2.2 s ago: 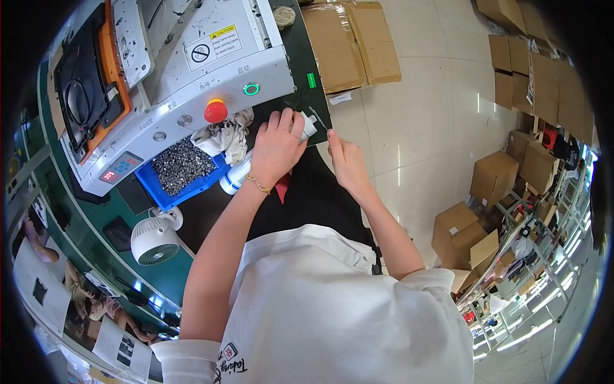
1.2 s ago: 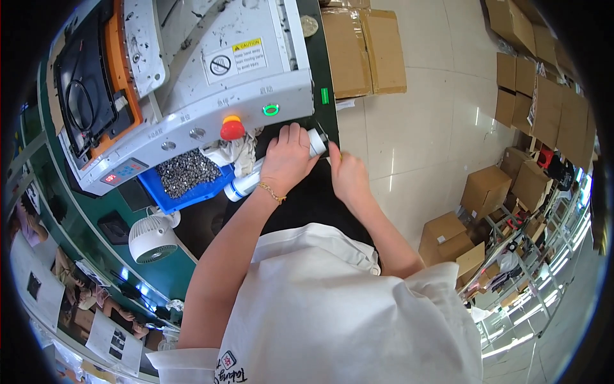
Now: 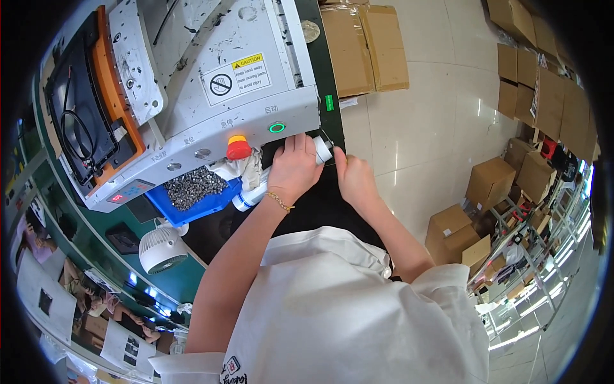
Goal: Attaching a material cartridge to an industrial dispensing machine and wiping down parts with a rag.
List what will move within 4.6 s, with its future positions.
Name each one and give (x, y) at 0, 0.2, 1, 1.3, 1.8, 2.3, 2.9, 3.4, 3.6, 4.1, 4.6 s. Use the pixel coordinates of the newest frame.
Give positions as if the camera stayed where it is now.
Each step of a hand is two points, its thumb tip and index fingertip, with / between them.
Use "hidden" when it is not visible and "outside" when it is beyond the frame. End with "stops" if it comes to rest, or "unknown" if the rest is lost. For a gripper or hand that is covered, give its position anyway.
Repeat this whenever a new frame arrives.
right hand: (334, 150)/(343, 170) (337, 155)/(345, 173) (347, 153)/(342, 176) (344, 152)/(343, 176) (343, 153)/(342, 175) (340, 151)/(341, 172) stops

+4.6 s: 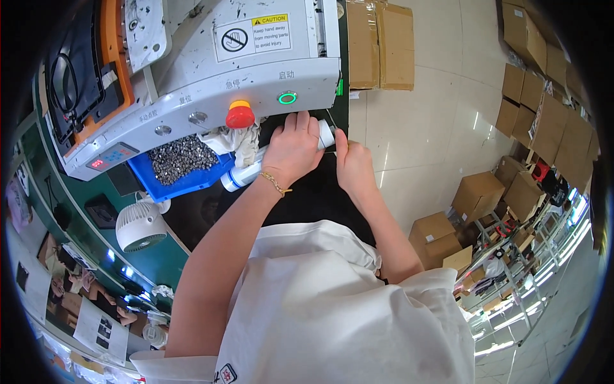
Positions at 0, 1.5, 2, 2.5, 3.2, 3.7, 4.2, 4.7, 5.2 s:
yellow-green utility knife: (338, 132) (336, 143) (332, 138) (342, 153) (341, 149) (343, 153) (341, 145) (334, 133) (336, 138)
right hand: (338, 140)/(343, 162) (330, 138)/(339, 160) (332, 139)/(340, 163) (334, 147)/(343, 172) (334, 143)/(342, 168) (338, 146)/(345, 173) (336, 138)/(344, 165) (329, 129)/(338, 156) (332, 132)/(340, 157)

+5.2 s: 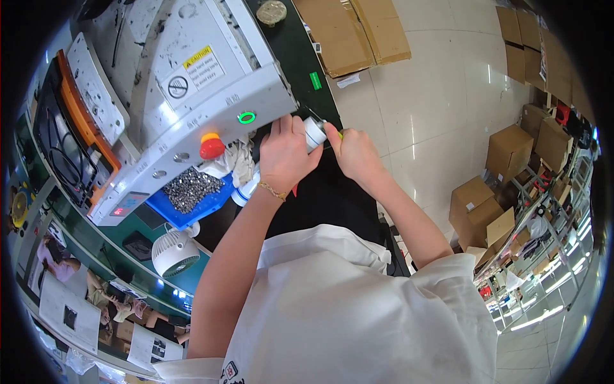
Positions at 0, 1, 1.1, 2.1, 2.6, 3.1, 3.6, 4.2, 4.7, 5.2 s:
yellow-green utility knife: (333, 131) (338, 132) (338, 133) (332, 131) (325, 126) (335, 139) (333, 143) (338, 150) (327, 133) (338, 146)
right hand: (326, 126)/(343, 148) (342, 133)/(346, 158) (341, 133)/(346, 158) (330, 131)/(338, 147) (326, 131)/(337, 148) (331, 141)/(344, 159) (325, 139)/(340, 158) (330, 145)/(343, 165) (325, 136)/(337, 156) (331, 142)/(341, 162)

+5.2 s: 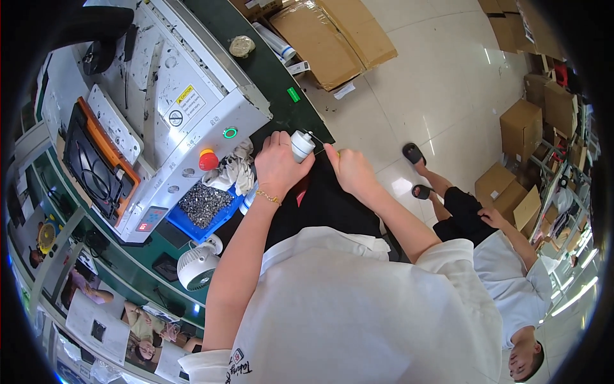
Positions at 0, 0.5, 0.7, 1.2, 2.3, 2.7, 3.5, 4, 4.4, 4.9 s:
white and blue adhesive cartridge: (276, 173) (276, 174) (274, 172) (275, 172) (274, 173) (277, 168) (276, 165) (272, 184) (273, 195) (270, 202)
yellow-green utility knife: (332, 150) (334, 141) (327, 138) (322, 135) (316, 137) (320, 145) (339, 140) (337, 106) (316, 63) hidden
left hand: (308, 151)/(288, 142) (311, 150)/(290, 137) (309, 149)/(287, 138) (308, 149)/(287, 139) (306, 149)/(285, 139) (302, 151)/(283, 140) (302, 148)/(281, 139) (302, 167)/(282, 157) (299, 177)/(280, 169) (294, 183)/(276, 176)
right hand: (323, 146)/(339, 164) (334, 141)/(339, 162) (328, 134)/(334, 156) (321, 133)/(329, 153) (311, 139)/(328, 153) (310, 141)/(328, 154) (330, 139)/(347, 151) (331, 111)/(355, 108) (310, 72)/(338, 67) (336, 103)/(340, 97)

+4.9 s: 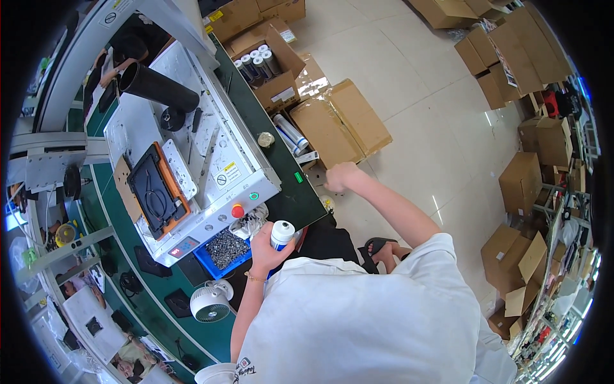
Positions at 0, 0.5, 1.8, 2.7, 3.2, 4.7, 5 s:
white and blue adhesive cartridge: (275, 250) (273, 250) (268, 248) (224, 264) (84, 240) (43, 185) (43, 178)
left hand: (294, 238)/(282, 233) (289, 239)/(280, 232) (285, 237)/(272, 231) (213, 237)/(204, 226) (85, 238)/(111, 220) (62, 182)/(49, 191) (58, 172)/(53, 174)
right hand: (330, 184)/(335, 180) (321, 157)/(322, 154) (306, 180)/(309, 174) (257, 234)/(251, 235) (87, 243)/(69, 227) (29, 199)/(25, 168) (24, 194)/(21, 164)

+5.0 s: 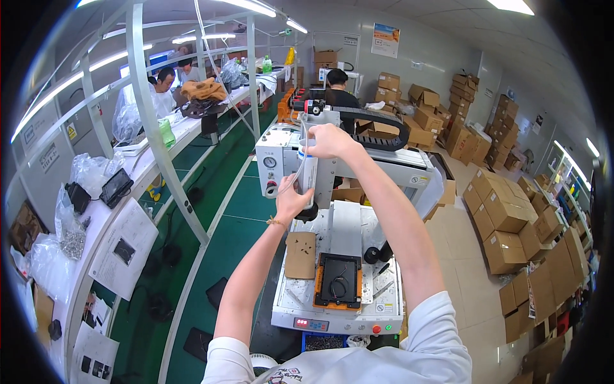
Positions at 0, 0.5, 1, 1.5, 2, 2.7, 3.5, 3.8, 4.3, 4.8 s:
left hand: (316, 190)/(299, 179) (316, 187)/(299, 178) (316, 183)/(296, 180) (316, 182)/(296, 177) (316, 179)/(299, 175) (319, 175)/(304, 165) (314, 165)/(294, 155) (320, 173)/(304, 160) (317, 173)/(303, 160) (314, 165)/(294, 152)
right hand: (301, 153)/(314, 140) (295, 153)/(316, 142) (294, 155)/(313, 143) (296, 152)/(310, 143) (295, 154)/(308, 144) (290, 151)/(307, 148) (285, 152)/(302, 148) (292, 154)/(307, 148) (292, 156)/(311, 148) (294, 151)/(316, 152)

